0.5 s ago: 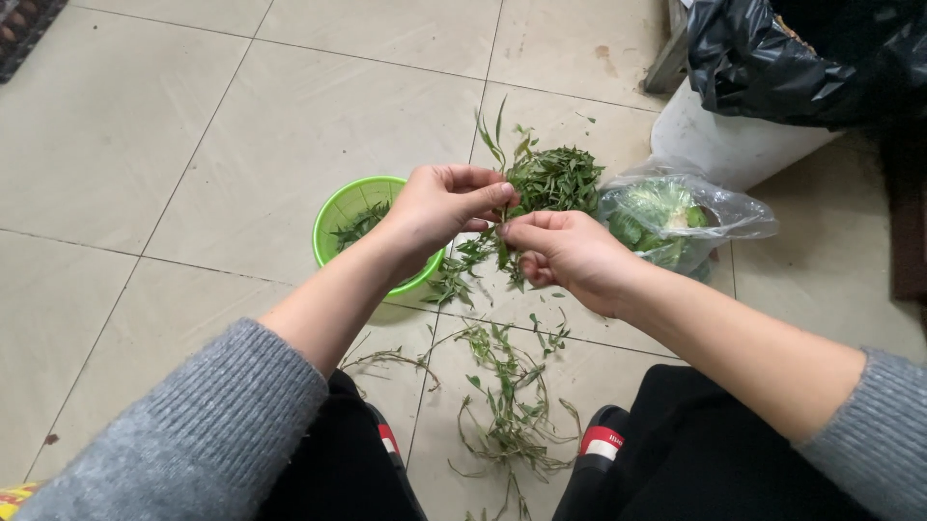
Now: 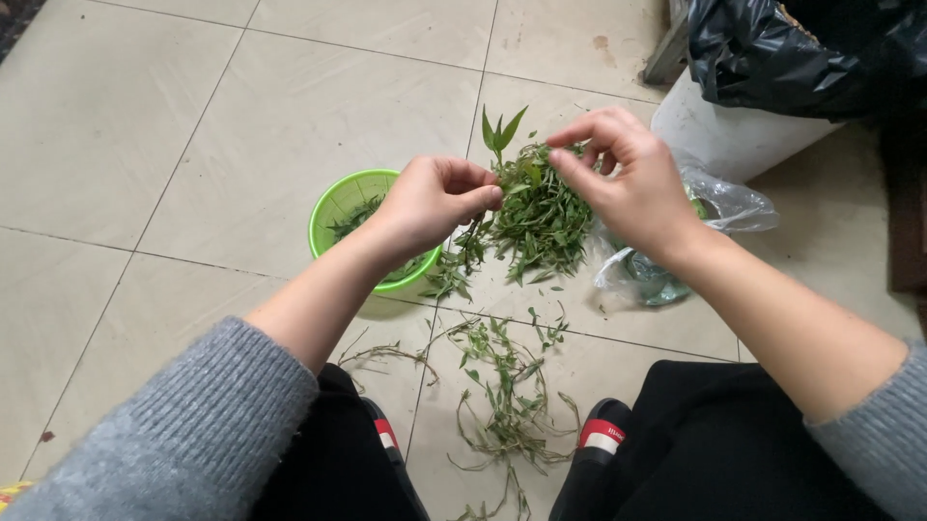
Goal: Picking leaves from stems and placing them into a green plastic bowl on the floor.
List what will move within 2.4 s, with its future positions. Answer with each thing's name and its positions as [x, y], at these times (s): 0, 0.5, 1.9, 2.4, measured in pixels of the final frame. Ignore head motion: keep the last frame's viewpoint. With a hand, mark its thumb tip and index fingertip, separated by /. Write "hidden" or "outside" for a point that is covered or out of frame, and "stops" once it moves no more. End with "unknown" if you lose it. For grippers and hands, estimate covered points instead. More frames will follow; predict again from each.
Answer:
leafy green stem: [491, 200] [491, 207] [492, 231] [486, 230]
left hand: [500, 197]/[500, 189] [493, 210]/[498, 204] [485, 226]/[485, 230] [478, 229]/[473, 229]
right hand: [550, 158]/[547, 143] [545, 191]/[539, 185] [546, 215]/[548, 215] [521, 210]/[509, 207]

